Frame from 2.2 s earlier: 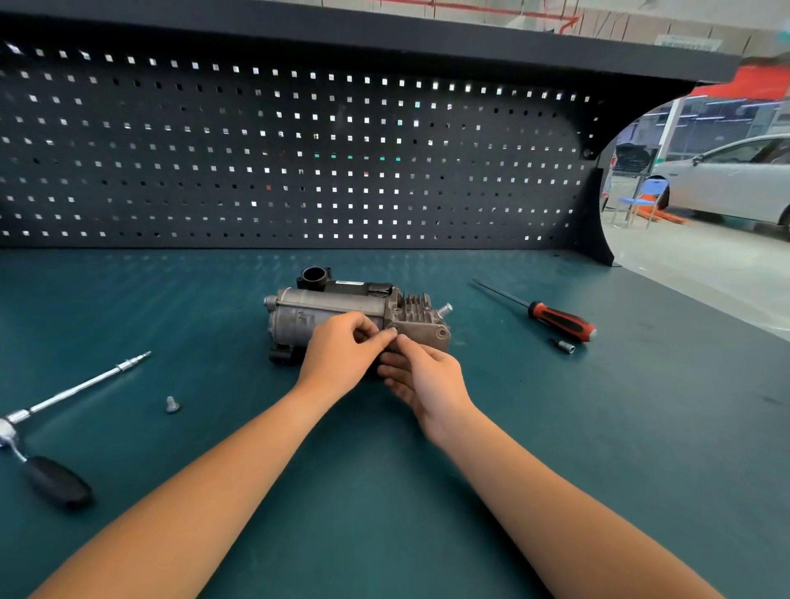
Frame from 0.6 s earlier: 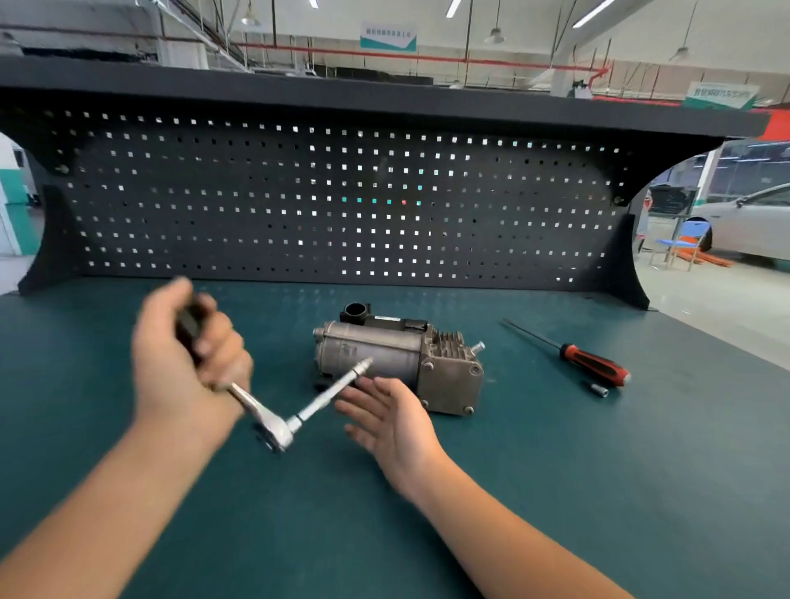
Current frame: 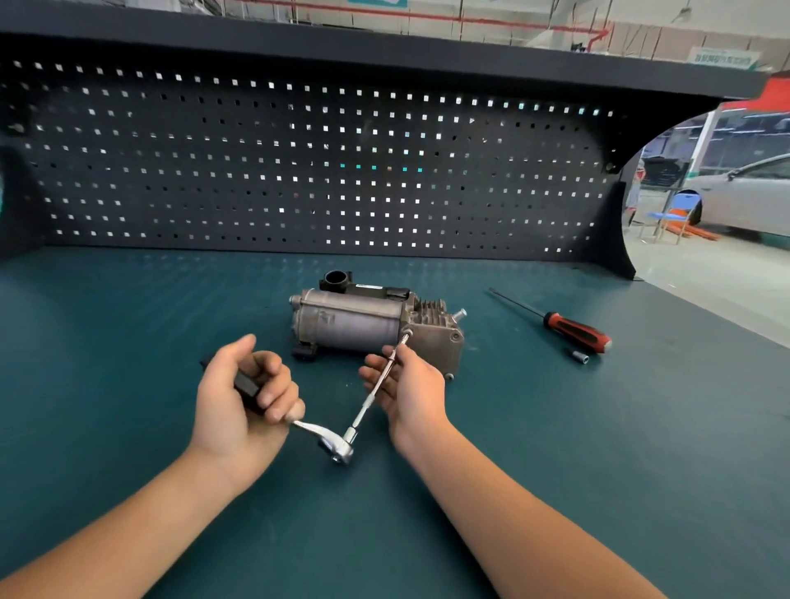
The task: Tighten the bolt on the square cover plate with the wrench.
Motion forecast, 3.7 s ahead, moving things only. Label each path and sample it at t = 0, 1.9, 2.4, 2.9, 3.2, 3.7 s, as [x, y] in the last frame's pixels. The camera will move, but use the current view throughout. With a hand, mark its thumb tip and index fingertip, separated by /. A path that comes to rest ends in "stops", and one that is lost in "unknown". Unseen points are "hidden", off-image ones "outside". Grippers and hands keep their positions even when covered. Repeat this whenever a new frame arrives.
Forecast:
ratchet wrench with black handle and extension bar: [309, 429] [309, 364] [428, 375] [306, 355] [345, 355] [406, 368]
left hand: [256, 335]/[268, 375] [282, 238]/[281, 287] [492, 381]/[444, 380] [244, 273]/[276, 287] [334, 297]/[377, 335] [429, 372]/[422, 375]
right hand: [393, 348]/[378, 351] [420, 304]/[431, 314] [376, 321]/[387, 352] [380, 319]/[366, 345] [389, 322]/[368, 341] [387, 333]/[382, 340]

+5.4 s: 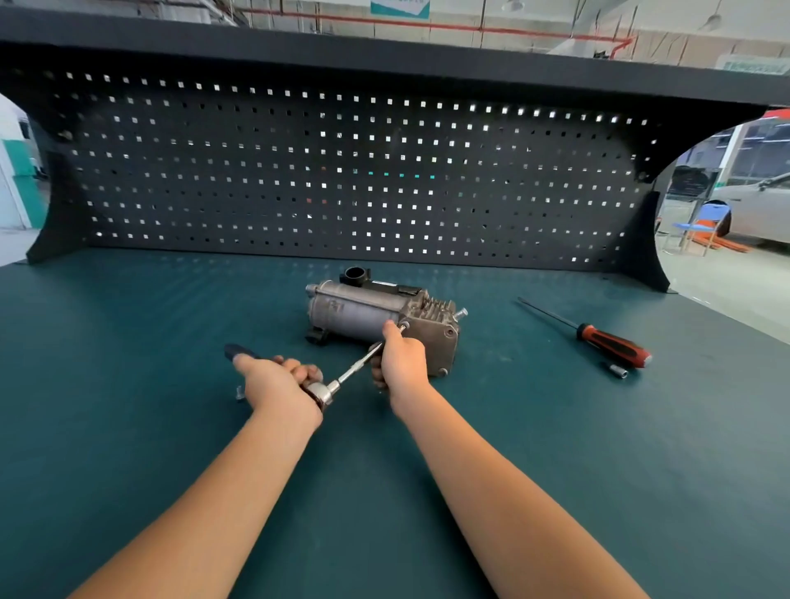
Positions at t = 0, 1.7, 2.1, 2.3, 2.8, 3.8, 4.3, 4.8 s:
ratchet wrench with black handle and extension bar: [302, 387] [390, 340] [313, 386] [306, 344] [329, 336] [326, 336] [340, 319] [375, 323]
left hand: [233, 335]/[275, 355] [413, 334]/[417, 309] [246, 354]/[295, 356] [277, 303]/[319, 315] [313, 303]/[350, 330] [298, 295]/[343, 327] [353, 293]/[349, 264] [386, 311]/[403, 308]
right hand: [387, 326]/[379, 347] [398, 334]/[395, 343] [385, 324]/[372, 341] [386, 325]/[378, 351] [387, 328]/[384, 346] [390, 326]/[382, 346] [394, 321]/[379, 343] [393, 324]/[389, 341]

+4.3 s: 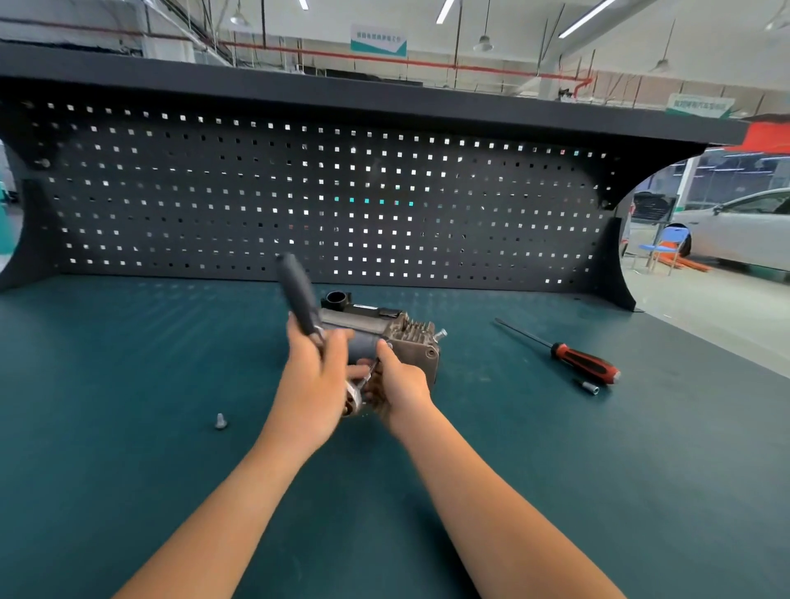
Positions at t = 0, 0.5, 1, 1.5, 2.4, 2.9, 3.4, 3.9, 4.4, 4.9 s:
ratchet wrench with black handle and extension bar: [322, 343] [356, 346] [292, 359] [365, 366] [383, 391] [346, 357] [313, 365] [299, 379] [287, 392] [285, 399]
left hand: [334, 318]/[330, 291] [366, 335]/[382, 332] [334, 366]/[312, 333] [375, 364]/[384, 335] [377, 380]/[388, 330] [359, 365]/[344, 290] [354, 354]/[344, 337] [355, 394]/[339, 355] [347, 397]/[338, 367] [344, 398]/[340, 375]

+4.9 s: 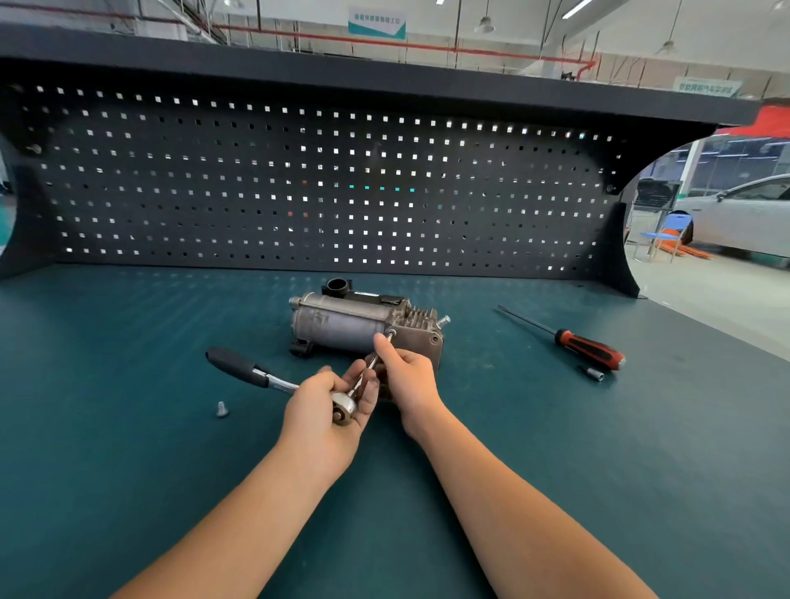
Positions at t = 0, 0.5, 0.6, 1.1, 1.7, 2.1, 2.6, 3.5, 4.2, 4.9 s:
ratchet wrench with black handle and extension bar: [286, 387] [400, 398] [372, 367] [353, 362] [293, 380] [369, 377] [327, 362] [339, 364] [400, 396] [297, 367]
left hand: [347, 385]/[342, 363] [373, 384]/[405, 339] [378, 369]/[390, 330] [375, 376]/[379, 337] [362, 361]/[368, 360] [371, 385]/[395, 374] [388, 366]/[405, 374] [382, 375]/[395, 375] [375, 392]/[379, 368] [379, 374]/[389, 357]

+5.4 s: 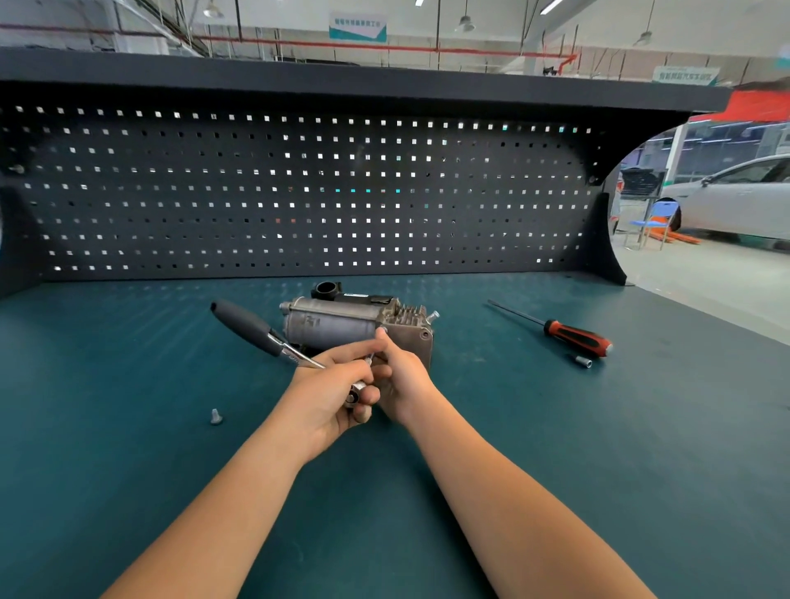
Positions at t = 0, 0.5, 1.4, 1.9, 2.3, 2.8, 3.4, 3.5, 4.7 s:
ratchet wrench with black handle and extension bar: [299, 357] [158, 347] [153, 385] [177, 400] [178, 400] [178, 400] [190, 384] [193, 378] [296, 353]
left hand: [369, 381]/[393, 346] [249, 324]/[245, 312] [222, 348]/[216, 335] [241, 372]/[236, 359] [243, 374]/[240, 359] [243, 375]/[241, 360] [258, 368]/[258, 357] [262, 364]/[261, 351] [340, 389]/[352, 397]
right hand: [372, 329]/[365, 354] [340, 369]/[333, 379] [389, 346]/[398, 346] [432, 340]/[431, 339] [425, 341]/[427, 336] [424, 335]/[431, 336] [423, 335]/[430, 327] [418, 343]/[432, 330] [406, 351]/[422, 328]

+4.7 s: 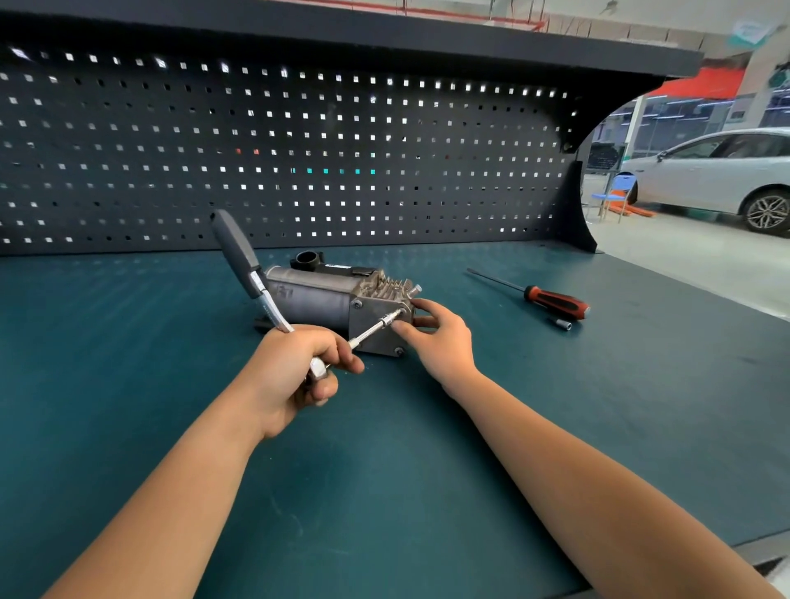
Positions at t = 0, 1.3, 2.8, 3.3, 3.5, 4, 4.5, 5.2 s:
ratchet wrench with black handle and extension bar: [280, 321] [318, 334] [303, 334] [411, 394] [403, 419] [308, 357] [392, 393] [306, 369]
left hand: [329, 359]/[345, 365] [366, 354]/[379, 351] [370, 321]/[387, 336] [395, 373]/[396, 302] [389, 376]/[384, 305] [388, 353]/[395, 353] [381, 365]/[388, 314] [370, 326]/[412, 347]
right hand: [393, 319]/[408, 296] [421, 294]/[419, 314] [386, 314]/[389, 336] [383, 315]/[399, 348] [385, 312]/[404, 346] [395, 314]/[391, 337] [390, 312]/[399, 343] [394, 309]/[388, 328]

